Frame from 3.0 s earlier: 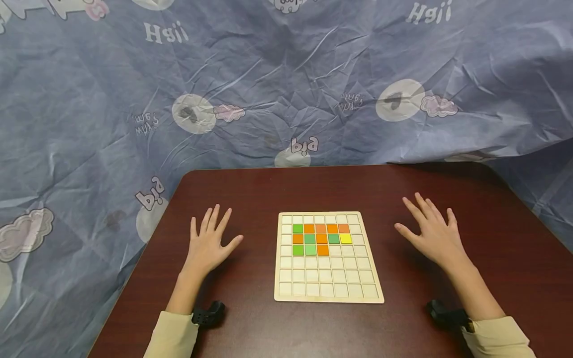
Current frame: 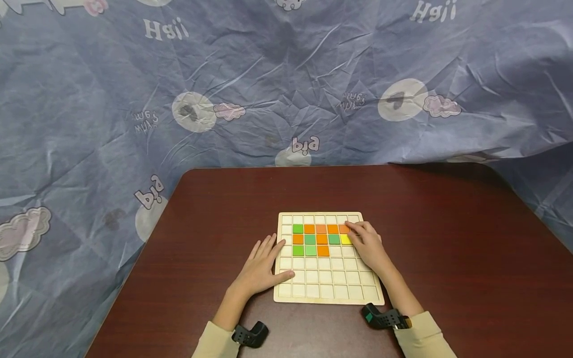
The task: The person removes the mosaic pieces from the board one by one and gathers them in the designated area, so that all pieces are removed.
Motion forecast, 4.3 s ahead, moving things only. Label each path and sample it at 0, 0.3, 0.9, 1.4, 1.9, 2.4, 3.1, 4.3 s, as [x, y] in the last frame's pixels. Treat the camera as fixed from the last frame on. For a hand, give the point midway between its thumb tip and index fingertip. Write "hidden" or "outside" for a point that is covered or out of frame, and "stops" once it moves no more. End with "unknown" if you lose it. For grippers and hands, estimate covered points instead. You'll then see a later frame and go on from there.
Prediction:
light orange square tile: [344, 229] [344, 229] [344, 229] [345, 230] [349, 227] [368, 224] [389, 229] [385, 232]
right hand: [353, 228] [353, 228] [353, 228] [354, 229] [358, 224] [376, 219] [397, 224] [393, 229]

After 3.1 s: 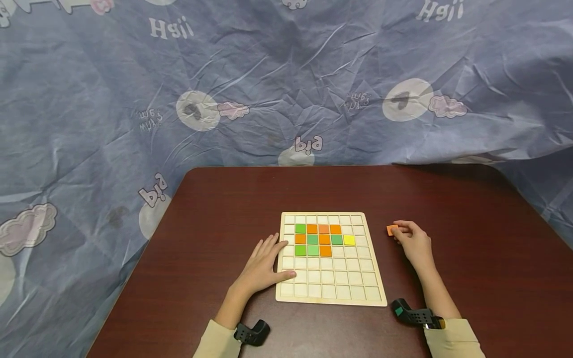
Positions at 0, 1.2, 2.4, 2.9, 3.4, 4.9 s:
right hand: [400, 225] [396, 230] [390, 226] [360, 226] [345, 226] [344, 229]

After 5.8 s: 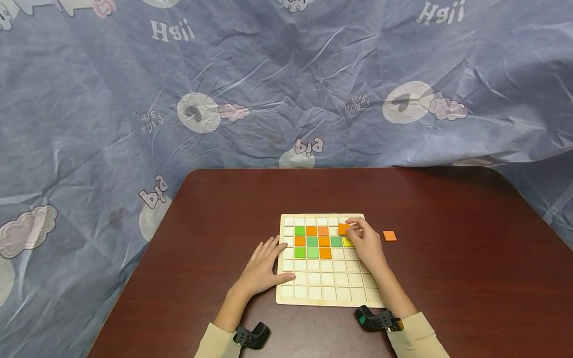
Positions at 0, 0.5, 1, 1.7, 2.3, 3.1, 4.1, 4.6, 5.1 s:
bright orange square tile: [344, 230] [368, 228] [406, 228] [404, 234] stops
right hand: [353, 226] [375, 223] [412, 222] [412, 229] [412, 230] [416, 229] [414, 225] [396, 222] [361, 218]

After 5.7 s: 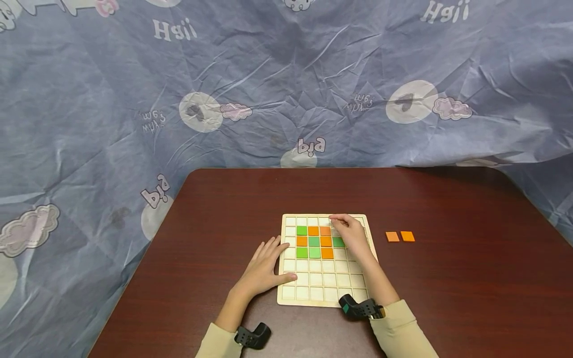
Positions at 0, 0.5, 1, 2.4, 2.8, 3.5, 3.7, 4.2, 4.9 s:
light orange square tile: [325, 231] [325, 231] [325, 231] [325, 231] [325, 231] [326, 230] [328, 230] [338, 230] [361, 229]
right hand: [338, 219] [333, 225] [332, 229] [332, 230] [333, 230] [333, 227] [334, 225] [344, 225] [367, 224]

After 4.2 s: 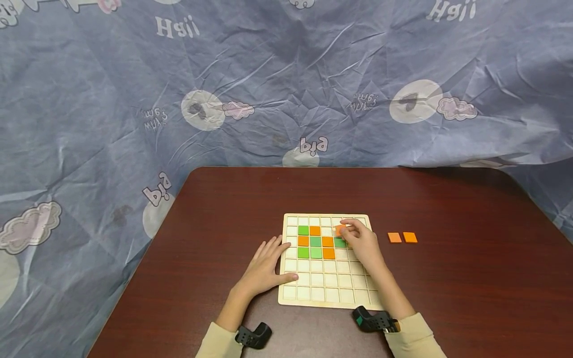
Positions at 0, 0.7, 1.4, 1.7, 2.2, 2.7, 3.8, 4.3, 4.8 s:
light orange square tile: [340, 231] [363, 230] [400, 230] [419, 231] [426, 233] stops
right hand: [346, 226] [369, 225] [409, 223] [428, 225] [434, 227] [433, 230] [434, 232] [439, 231] [434, 228]

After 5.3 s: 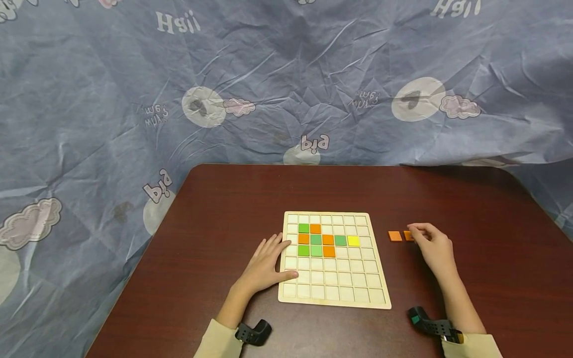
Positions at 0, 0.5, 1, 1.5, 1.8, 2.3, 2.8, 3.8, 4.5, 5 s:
right hand: [417, 227] [381, 227] [336, 220] [324, 219] [324, 222] [324, 226] stops

